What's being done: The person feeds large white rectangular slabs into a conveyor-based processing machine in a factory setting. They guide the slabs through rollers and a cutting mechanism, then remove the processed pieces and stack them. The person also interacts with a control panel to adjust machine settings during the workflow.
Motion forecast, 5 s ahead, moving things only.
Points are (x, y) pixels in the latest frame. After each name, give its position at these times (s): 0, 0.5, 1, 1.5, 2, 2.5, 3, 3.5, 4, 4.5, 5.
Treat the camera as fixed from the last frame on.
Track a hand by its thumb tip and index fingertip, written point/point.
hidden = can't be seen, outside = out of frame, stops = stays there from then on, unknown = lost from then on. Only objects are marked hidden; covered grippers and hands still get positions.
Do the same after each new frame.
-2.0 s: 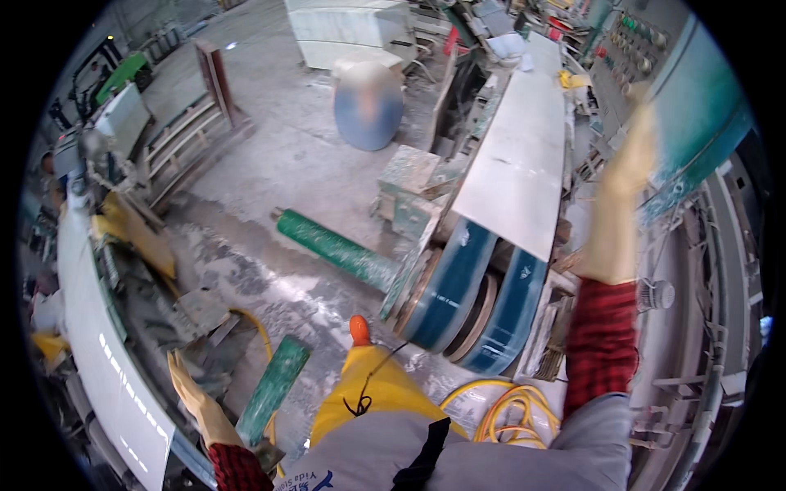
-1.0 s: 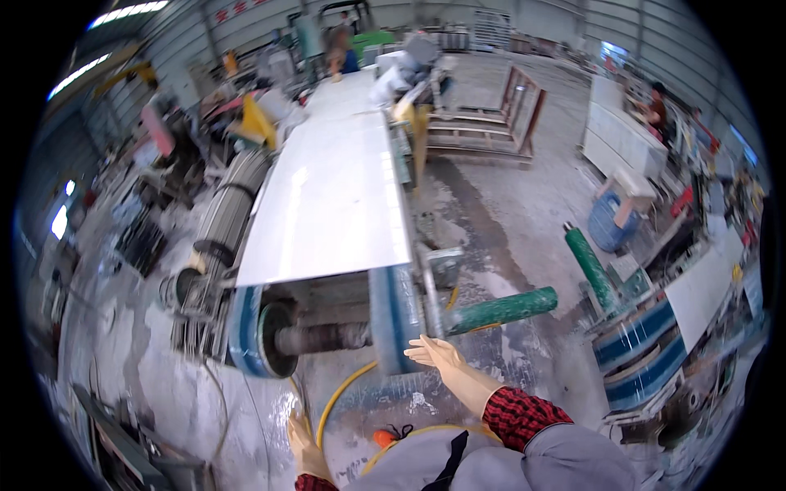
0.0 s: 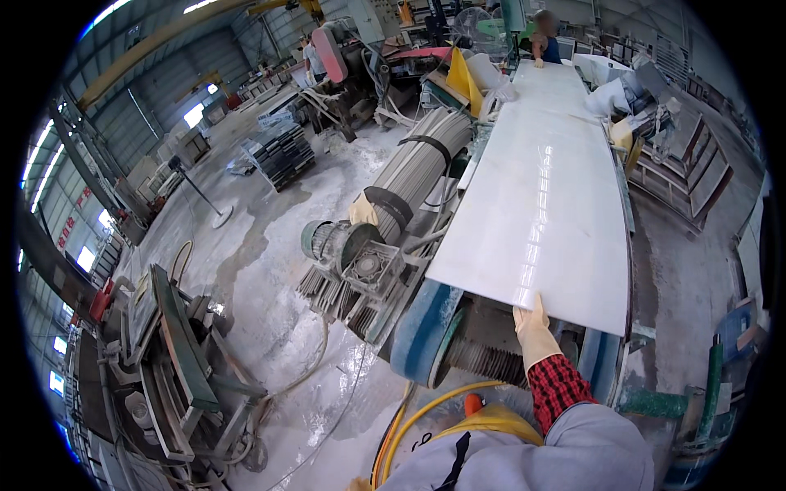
white rectangular stone slab: (536, 255) (541, 259) (518, 341) (524, 366) (536, 381) (691, 424) outside hidden hidden hidden hidden
left hand: (370, 472)/(365, 473) (373, 391)/(378, 392) (395, 325)/(402, 314) (510, 304)/(504, 288) (469, 335)/(442, 325) (642, 379)/(621, 380) (670, 448)/(652, 448) (695, 449)/(681, 454) (707, 452)/(693, 456) (708, 451)/(695, 454) unknown
right hand: (538, 290)/(532, 293) (538, 298)/(537, 295) (508, 382)/(502, 385) (491, 398)/(488, 396) (468, 421)/(465, 408) (668, 458)/(668, 451) unknown

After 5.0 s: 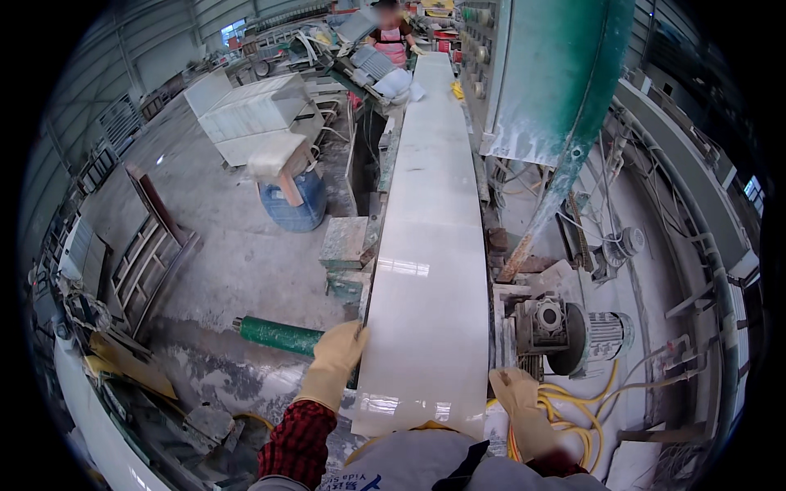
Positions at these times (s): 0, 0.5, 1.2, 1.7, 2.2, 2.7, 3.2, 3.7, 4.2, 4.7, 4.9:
white rectangular stone slab: (429, 319) (430, 303) (428, 304) (423, 323) (415, 337) (406, 338) stops
left hand: (369, 333)/(361, 327) (414, 344)/(415, 323) (413, 336)/(415, 318) (370, 386)/(370, 374) (288, 453)/(283, 447) outside outside outside outside outside outside
right hand: (489, 378)/(495, 376) (443, 351)/(452, 325) (444, 346)/(452, 322) (442, 333)/(448, 312) (362, 404)/(357, 392) (468, 402)/(460, 383) (470, 418)/(470, 401) (430, 445)/(428, 430) (429, 479)/(428, 465) outside outside

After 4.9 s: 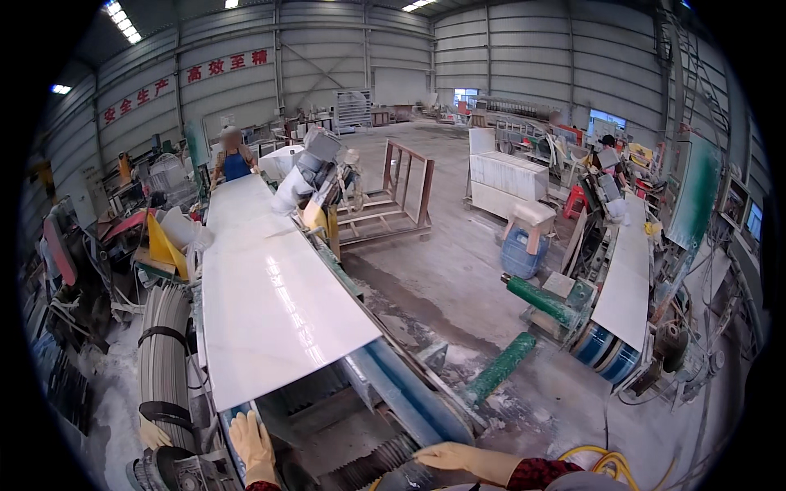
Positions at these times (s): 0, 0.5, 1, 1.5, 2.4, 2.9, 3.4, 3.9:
left hand: (262, 429)/(251, 414) (258, 443)/(247, 429) (256, 447)/(247, 434) (257, 450)/(248, 436) (257, 452)/(248, 438) stops
right hand: (418, 460)/(411, 459) (394, 401)/(388, 386) (396, 402)/(391, 388) (395, 398)/(391, 387) (401, 395)/(394, 388) (404, 399)/(395, 388) stops

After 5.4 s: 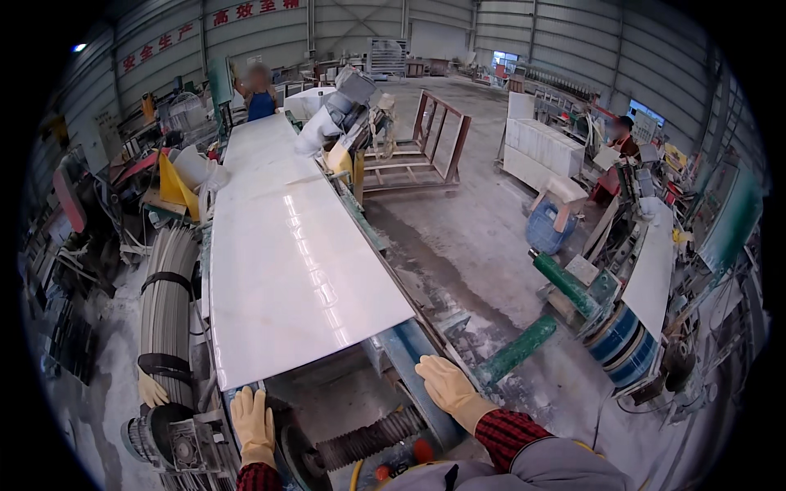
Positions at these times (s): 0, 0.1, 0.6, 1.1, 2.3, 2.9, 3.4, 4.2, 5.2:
left hand: (268, 412)/(262, 394) (258, 405)/(249, 387) (257, 405)/(246, 389) (256, 409)/(246, 394) (257, 413)/(246, 398) (257, 416)/(247, 401) (258, 417)/(247, 403) (258, 421)/(248, 407) (259, 425)/(250, 409)

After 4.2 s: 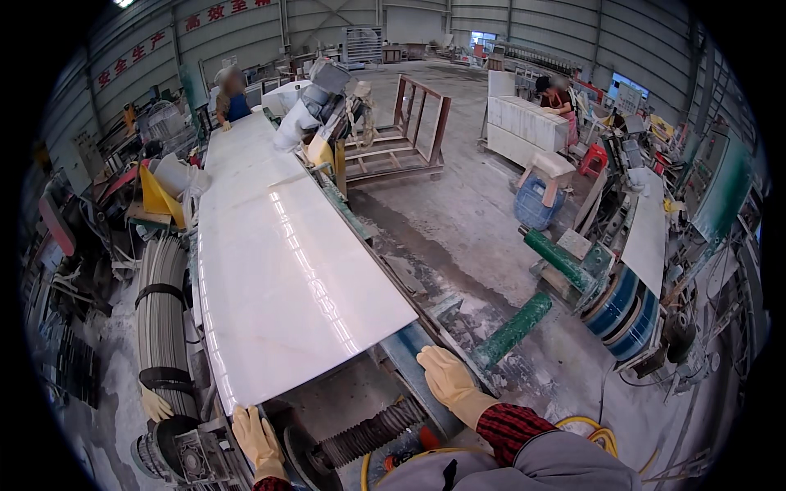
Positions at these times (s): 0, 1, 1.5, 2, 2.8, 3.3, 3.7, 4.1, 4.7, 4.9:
right hand: (428, 370)/(421, 356) (431, 373)/(425, 362) (432, 375)/(427, 365) (433, 378)/(428, 366) (437, 381)/(430, 367) (438, 383)/(433, 373) (439, 386)/(433, 373) stops

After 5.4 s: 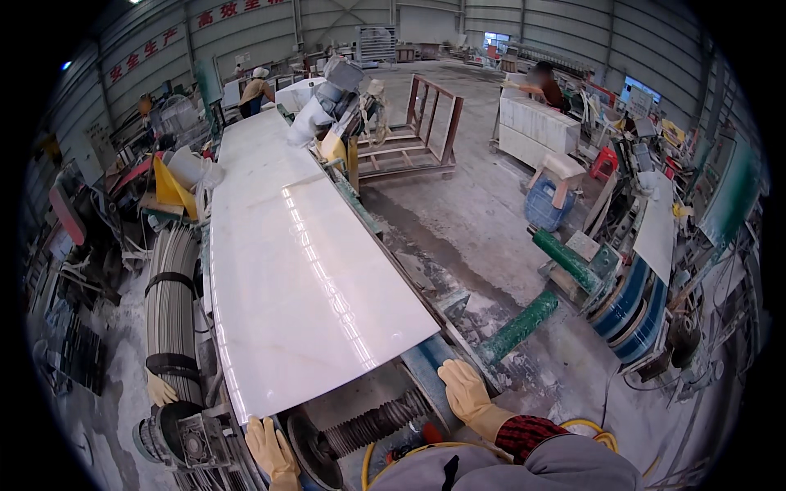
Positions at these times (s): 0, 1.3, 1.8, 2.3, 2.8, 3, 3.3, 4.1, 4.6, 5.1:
white rectangular stone slab: (323, 331) (323, 331) (323, 331) (323, 331) (323, 331) (323, 331) (343, 356) (309, 388) (439, 381) (608, 313)
left hand: (277, 435)/(267, 422) (279, 441)/(269, 428) (280, 444)/(271, 430) (282, 445)/(273, 431) (286, 445)/(275, 432) (286, 446)/(275, 434) (282, 446)/(273, 434) (304, 398)/(293, 377) (298, 408)/(285, 400) (423, 342)/(389, 347)
right hand: (448, 385)/(442, 371) (453, 388)/(446, 375) (455, 391)/(448, 377) (456, 394)/(449, 379) (441, 393)/(434, 380) (404, 406)/(393, 402) (370, 391)/(357, 391) (409, 452)/(402, 453) (401, 462)/(383, 456) (524, 375)/(505, 367)

